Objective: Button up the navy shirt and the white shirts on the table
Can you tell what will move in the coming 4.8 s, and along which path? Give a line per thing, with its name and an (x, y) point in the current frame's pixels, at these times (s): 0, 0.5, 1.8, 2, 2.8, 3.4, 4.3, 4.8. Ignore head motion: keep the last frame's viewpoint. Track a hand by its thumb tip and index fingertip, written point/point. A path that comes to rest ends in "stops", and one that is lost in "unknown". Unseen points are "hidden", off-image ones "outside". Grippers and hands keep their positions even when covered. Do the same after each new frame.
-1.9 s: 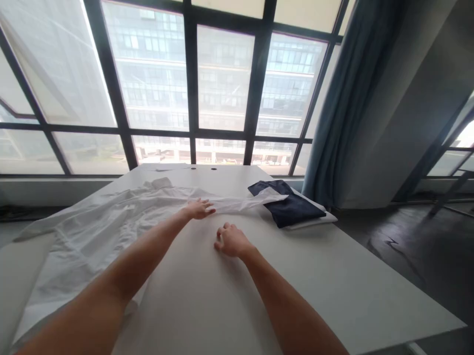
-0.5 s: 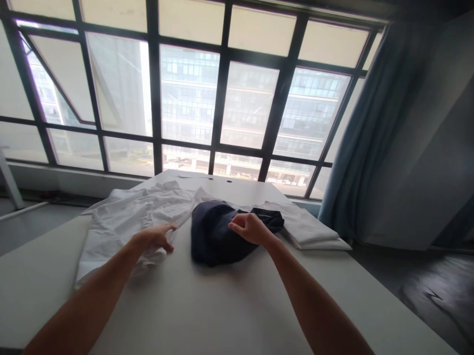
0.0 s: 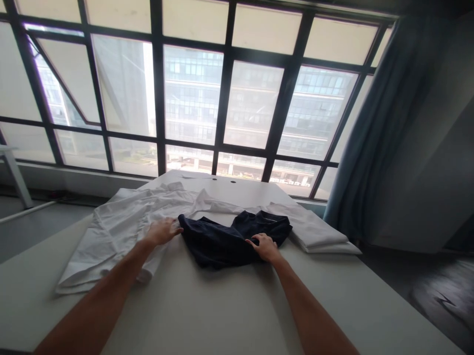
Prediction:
navy short-sleeved shirt: (231, 241) (223, 241) (224, 286) (225, 286) (230, 281) (227, 278) (227, 283) (228, 286)
left hand: (183, 230)/(178, 224) (197, 229)/(198, 227) (195, 253)/(191, 254) (193, 239)/(175, 252) (166, 208)/(165, 201) (218, 250)/(219, 249) (218, 248)/(219, 248) (218, 249)/(218, 252)
right hand: (247, 241)/(251, 240) (233, 243)/(233, 237) (253, 249)/(250, 246) (256, 244)/(253, 239) (277, 229)/(278, 224) (229, 242)/(229, 245) (225, 245)/(224, 247) (225, 249)/(225, 252)

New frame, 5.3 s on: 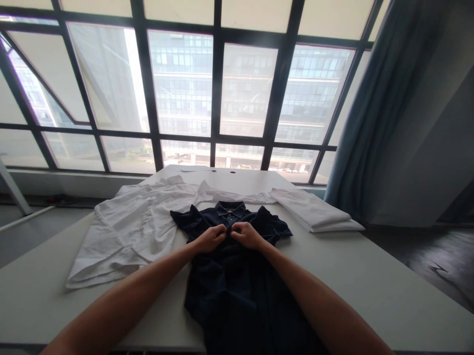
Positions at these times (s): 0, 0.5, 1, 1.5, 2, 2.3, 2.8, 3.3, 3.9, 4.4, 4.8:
navy short-sleeved shirt: (236, 271) (234, 271) (235, 270) (231, 263) (232, 260) (232, 260) (235, 263) (236, 267) (237, 274) (237, 276) (239, 278)
left hand: (225, 234)/(224, 237) (229, 236)/(230, 239) (227, 246)/(225, 247) (226, 225)/(224, 233) (224, 229)/(221, 232) (224, 230)/(221, 233) (226, 233)/(222, 236) (225, 233)/(223, 237) (225, 232)/(224, 236) (226, 231)/(224, 236) (220, 241)/(207, 249)
right hand: (232, 233)/(231, 235) (232, 235)/(231, 236) (234, 224)/(238, 225) (229, 223)/(230, 229) (229, 227)/(229, 230) (229, 228)/(229, 231) (231, 230)/(230, 233) (230, 231)/(230, 234) (230, 230)/(230, 233) (232, 232)/(232, 236) (238, 220)/(243, 228)

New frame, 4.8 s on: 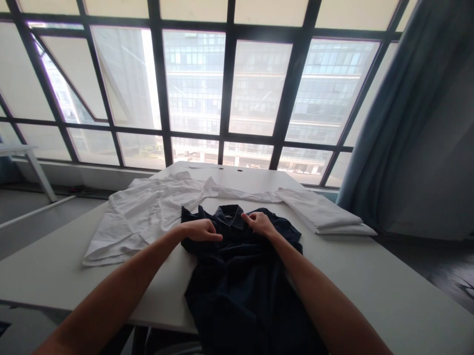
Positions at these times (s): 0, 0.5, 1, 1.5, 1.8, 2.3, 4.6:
navy short-sleeved shirt: (238, 272) (239, 270) (238, 268) (238, 273) (238, 270) (238, 271) (168, 196)
left hand: (222, 235)/(209, 242) (218, 222)/(216, 218) (224, 217)/(226, 214) (211, 212)/(209, 212) (215, 210)/(214, 209) (208, 205)/(214, 202) (168, 159)/(159, 151)
right hand: (241, 216)/(246, 225) (242, 227)/(239, 216) (239, 210)/(245, 219) (252, 213)/(253, 213) (245, 212)/(247, 213) (256, 207)/(255, 204) (221, 167)/(230, 162)

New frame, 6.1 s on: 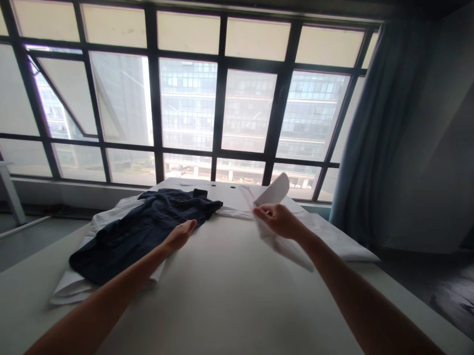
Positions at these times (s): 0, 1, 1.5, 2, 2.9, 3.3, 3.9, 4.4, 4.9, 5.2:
white long-sleeved shirt: (276, 219) (221, 234) (222, 311) (222, 307) (223, 300) (225, 308) (226, 315) (226, 314) (227, 311) (226, 310)
right hand: (258, 209)/(262, 218) (260, 229)/(253, 227) (228, 276)/(224, 267) (282, 260)/(276, 262) (318, 217)/(322, 213) (220, 273)/(229, 278) (228, 267)/(228, 273) (232, 272)/(232, 278) (229, 263)/(230, 258) (229, 257)/(231, 266)

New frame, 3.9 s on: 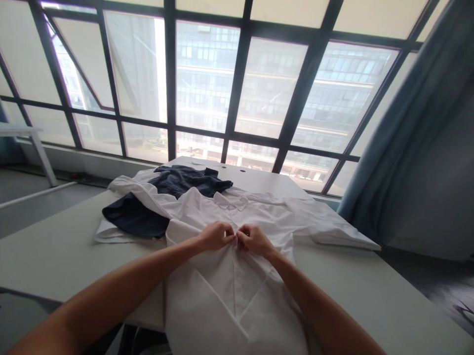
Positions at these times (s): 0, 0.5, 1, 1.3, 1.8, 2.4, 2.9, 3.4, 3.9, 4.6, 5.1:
left hand: (234, 236)/(233, 239) (231, 235)/(234, 238) (226, 252)/(227, 256) (234, 233)/(228, 235) (238, 229)/(233, 234) (231, 233)/(231, 234) (233, 245)/(231, 244) (194, 235)/(192, 236) (220, 227)/(222, 216) (232, 220)/(228, 225) (217, 215)/(217, 212)
right hand: (237, 233)/(237, 238) (240, 238)/(240, 243) (238, 231)/(239, 228) (239, 227)/(239, 234) (235, 227)/(235, 230) (235, 231)/(233, 235) (237, 232)/(234, 236) (269, 244)/(270, 244) (247, 223)/(247, 215) (244, 216)/(246, 215) (257, 223)/(255, 219)

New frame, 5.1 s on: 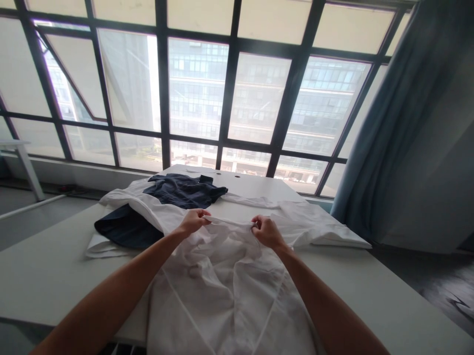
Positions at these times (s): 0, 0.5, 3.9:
white long-sleeved shirt: (228, 279) (229, 279) (157, 202)
white shirt: (335, 233) (335, 233) (281, 203)
left hand: (212, 222)/(212, 219) (207, 223)/(206, 221) (213, 205)/(214, 210)
right hand: (252, 228)/(250, 224) (249, 218)/(248, 227) (266, 198)/(262, 202)

